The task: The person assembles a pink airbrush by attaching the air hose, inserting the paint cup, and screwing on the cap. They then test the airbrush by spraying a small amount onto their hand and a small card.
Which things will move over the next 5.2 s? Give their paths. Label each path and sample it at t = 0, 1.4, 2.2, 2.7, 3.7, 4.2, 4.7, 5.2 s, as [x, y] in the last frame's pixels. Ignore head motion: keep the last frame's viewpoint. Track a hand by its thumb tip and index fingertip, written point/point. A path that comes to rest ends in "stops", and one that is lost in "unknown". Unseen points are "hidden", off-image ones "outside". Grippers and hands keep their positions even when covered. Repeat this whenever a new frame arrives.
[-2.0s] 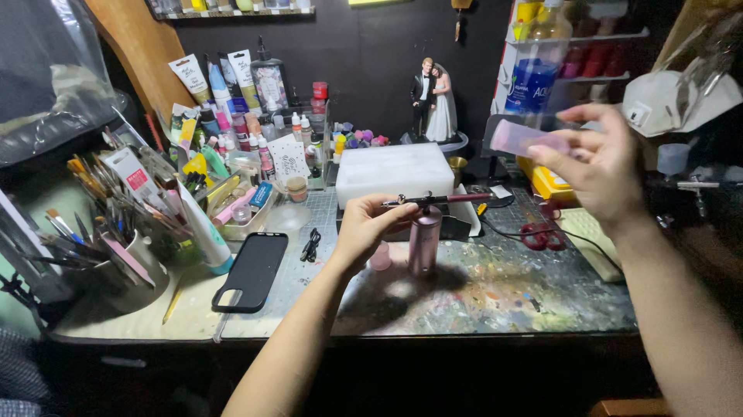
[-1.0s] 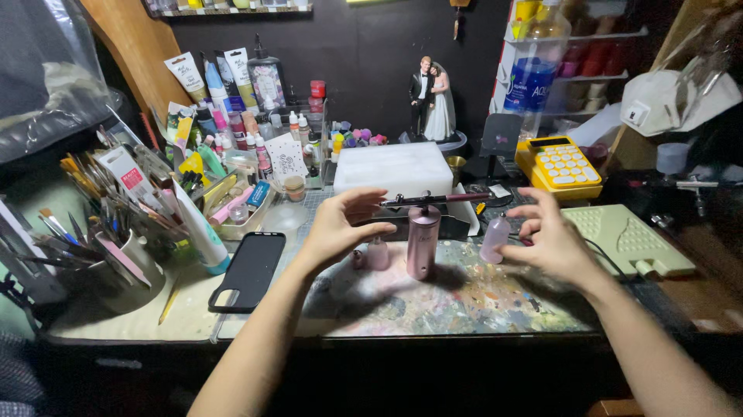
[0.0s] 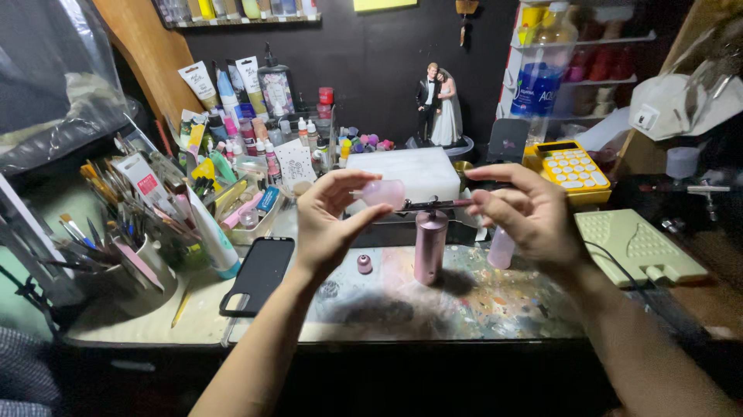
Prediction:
short translucent pink paint cup: [383, 195] [419, 177] [425, 186] [419, 178] stops
left hand: [384, 212]/[371, 180] [409, 201]/[416, 193] [411, 207]/[417, 197] [413, 213]/[412, 201] [410, 212]/[411, 203] [410, 211]/[411, 202] [410, 212]/[411, 202] [416, 215]/[421, 208]
right hand: [481, 201]/[473, 179] [427, 183]/[411, 142] [435, 197]/[410, 164] [430, 187]/[407, 165] [411, 174]/[444, 164] [417, 176]/[415, 157] [414, 159]/[409, 120] [418, 174]/[403, 125]

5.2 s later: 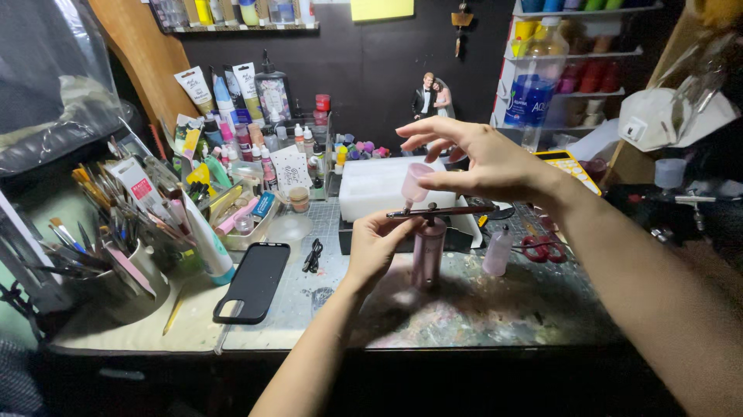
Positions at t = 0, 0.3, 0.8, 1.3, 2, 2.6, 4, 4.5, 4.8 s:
left hand: [414, 222]/[419, 215] [416, 222]/[419, 215] [434, 249]/[425, 225] stops
right hand: [418, 182]/[403, 132] [414, 183]/[409, 129] [411, 188]/[399, 131] [418, 187]/[394, 129] [422, 178]/[409, 118] [416, 192]/[418, 116] [416, 198]/[415, 149] [418, 196]/[421, 132] [421, 197]/[425, 138]

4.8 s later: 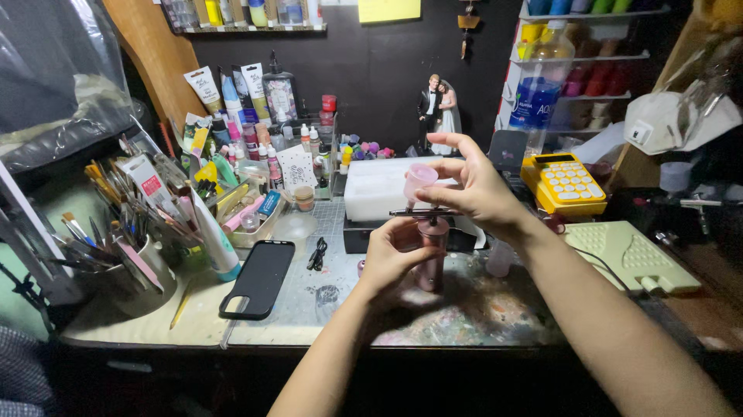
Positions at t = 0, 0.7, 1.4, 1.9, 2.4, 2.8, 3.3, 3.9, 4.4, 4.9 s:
small metallic pink paint cup: [361, 266] [361, 266] [361, 266] [361, 266] [361, 266] [363, 267] [365, 267] [361, 256] [360, 231] [392, 188]
left hand: [434, 250]/[429, 222] [438, 251]/[432, 226] [436, 249]/[430, 222] [440, 261]/[442, 222] [440, 264]/[432, 225] [416, 264]/[409, 224] [374, 279]/[366, 252] [365, 263]/[359, 250] [365, 244]/[360, 220] [383, 196]/[390, 181]
right hand: [424, 195]/[428, 137] [407, 194]/[430, 153] [442, 205]/[436, 182] [456, 208]/[450, 204] [458, 211]/[451, 206] [457, 211]/[452, 196] [495, 238]/[494, 236] [460, 260]/[463, 242] [437, 274]/[443, 244] [438, 274]/[443, 242]

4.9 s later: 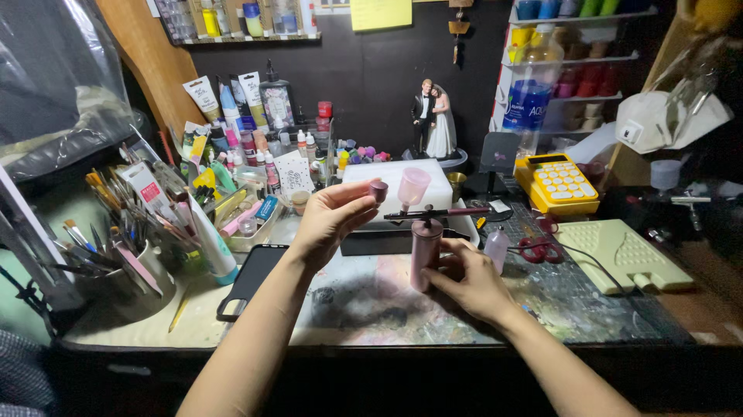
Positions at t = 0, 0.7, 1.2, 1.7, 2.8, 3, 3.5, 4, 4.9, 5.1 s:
tall translucent pink paint cup: [495, 249] [495, 249] [491, 248] [516, 186] [441, 168] [442, 166] [443, 165] [509, 152] [487, 256] [484, 261]
small metallic pink paint cup: [378, 190] [381, 190] [379, 191] [375, 193] [380, 190] [380, 189] [379, 188] [355, 198] [367, 273] [365, 278]
left hand: [369, 198]/[377, 184] [370, 198]/[377, 186] [368, 198]/[377, 186] [365, 198]/[375, 189] [370, 197]/[382, 183] [370, 196]/[382, 183] [369, 197]/[382, 184] [345, 205]/[355, 190] [372, 285]/[371, 254] [373, 257]/[360, 223]
right hand: [427, 275]/[432, 243] [513, 247]/[521, 232] [489, 255]/[497, 226] [529, 207]/[529, 171] [452, 189]/[448, 151] [452, 188]/[446, 150] [453, 187]/[448, 149] [515, 173]/[515, 134] [492, 267]/[493, 216] [506, 221]/[508, 182]

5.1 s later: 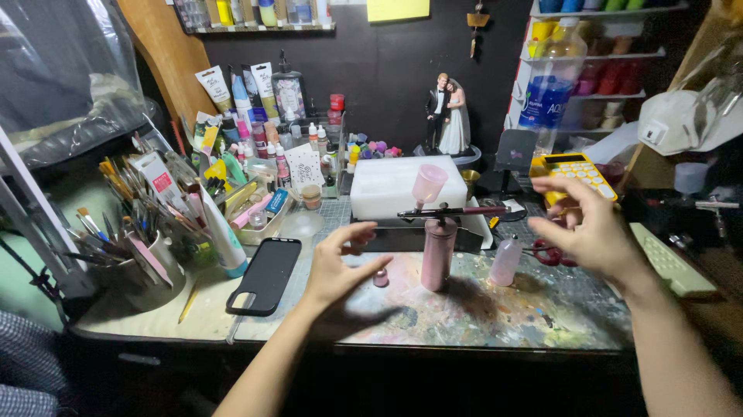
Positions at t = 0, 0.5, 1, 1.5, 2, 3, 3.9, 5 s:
left hand: [388, 258]/[375, 222] [419, 215]/[426, 210] [420, 218]/[424, 214] stops
right hand: [529, 225]/[532, 184] [411, 184]/[437, 172] [419, 208]/[408, 131] [426, 197]/[443, 141] [415, 211]/[420, 114] [413, 201]/[435, 130] [414, 213]/[404, 130] [413, 180]/[433, 153]

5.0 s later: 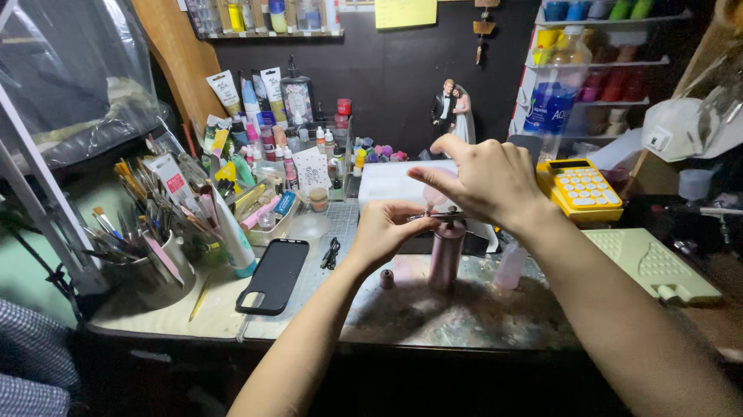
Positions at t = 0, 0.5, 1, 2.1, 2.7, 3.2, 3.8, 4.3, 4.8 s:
short translucent pink paint cup: [435, 191] hidden hidden hidden hidden outside [424, 410] [379, 272] [366, 251]
left hand: [431, 221]/[434, 214] [429, 222]/[431, 213] [417, 237]/[411, 197] [417, 388]/[417, 365] outside outside outside/[428, 380] [378, 291]/[375, 259] [370, 257]/[363, 234]
right hand: [422, 178]/[441, 152] [439, 194]/[414, 159] [425, 214]/[428, 203] [468, 272]/[464, 261] outside outside outside/[434, 393] [401, 287]/[396, 255] [392, 278]/[395, 255]

